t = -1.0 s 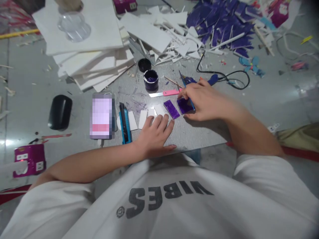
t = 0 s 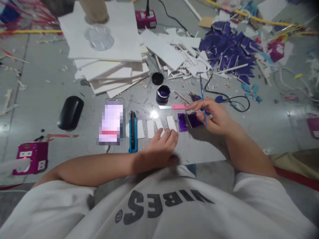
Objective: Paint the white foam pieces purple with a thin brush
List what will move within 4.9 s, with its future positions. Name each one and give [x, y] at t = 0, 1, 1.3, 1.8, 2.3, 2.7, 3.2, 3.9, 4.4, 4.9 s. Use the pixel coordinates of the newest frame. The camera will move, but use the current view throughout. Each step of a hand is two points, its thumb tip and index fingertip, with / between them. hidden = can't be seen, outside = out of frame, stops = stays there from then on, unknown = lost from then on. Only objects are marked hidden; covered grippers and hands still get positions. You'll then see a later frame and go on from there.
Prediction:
thin blue paintbrush: [203, 101] [191, 72] [188, 75] [182, 79] [181, 80] [183, 78] [182, 81] [179, 83] [185, 77] [198, 83]
right hand: [193, 117]/[189, 112] [188, 64]/[187, 76] [182, 67]/[184, 78] [171, 76]/[171, 85] [169, 74]/[173, 87] [169, 76]/[172, 83] [169, 79]/[172, 85] [166, 81]/[172, 87] [176, 72]/[180, 79] [199, 75]/[200, 80]

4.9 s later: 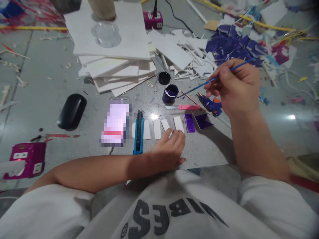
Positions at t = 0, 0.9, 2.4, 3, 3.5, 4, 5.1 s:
thin blue paintbrush: [211, 80] [213, 110] [209, 112] [213, 111] [209, 115] [208, 116] [209, 113]
right hand: [216, 71]/[213, 77] [207, 108]/[200, 110] [202, 112]/[196, 112] [205, 112]/[200, 111] [201, 115]/[197, 116] [199, 116]/[196, 120] [201, 113]/[197, 112]

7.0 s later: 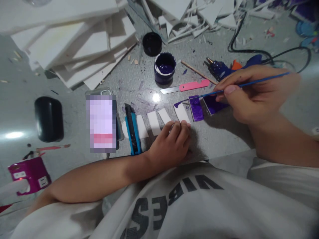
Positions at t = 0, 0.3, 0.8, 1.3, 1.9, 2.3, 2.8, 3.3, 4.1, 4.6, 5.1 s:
thin blue paintbrush: [234, 87] [232, 89] [224, 94] [222, 95] [224, 95] [223, 95] [225, 97] [224, 97] [229, 96] [235, 94] [231, 94]
right hand: [216, 89]/[211, 90] [215, 91]/[209, 91] [210, 96]/[203, 98] [210, 96]/[202, 97] [210, 96]/[203, 98] [209, 96]/[203, 98] [210, 98]/[204, 100] [210, 98]/[205, 101] [211, 98]/[206, 103] [218, 95]/[212, 100] [215, 95]/[208, 100]

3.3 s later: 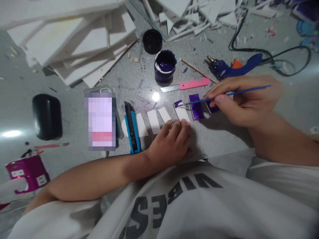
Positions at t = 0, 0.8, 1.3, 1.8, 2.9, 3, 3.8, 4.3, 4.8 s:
thin blue paintbrush: [224, 96] [229, 95] [235, 92] [232, 92] [235, 92] [237, 91] [233, 93] [222, 95] [222, 93]
right hand: [210, 97]/[205, 100] [211, 97]/[207, 101] [218, 94]/[212, 98] [216, 93]/[208, 98] [217, 92]/[210, 99] [219, 93]/[211, 97] [214, 95]/[209, 96] [209, 96]/[202, 98] [210, 95]/[202, 95]

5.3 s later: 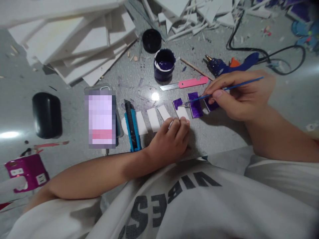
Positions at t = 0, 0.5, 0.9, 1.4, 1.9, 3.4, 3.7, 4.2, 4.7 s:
thin blue paintbrush: [221, 92] [222, 90] [223, 90] [224, 90] [230, 82] hidden [226, 89] [231, 86] [233, 84]
right hand: [208, 93]/[202, 94] [209, 91]/[204, 92] [211, 91]/[204, 93] [213, 90]/[205, 92] [217, 83]/[208, 86] unknown

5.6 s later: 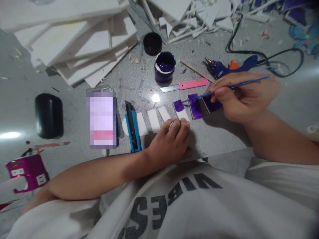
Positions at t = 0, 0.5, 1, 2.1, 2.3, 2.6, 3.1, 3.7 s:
right hand: [210, 90]/[206, 92] [209, 92]/[204, 95] [211, 93]/[206, 96] [209, 93]/[201, 95] [206, 92]/[202, 96] [210, 93]/[202, 95] [212, 93]/[203, 96] [215, 95]/[206, 96]

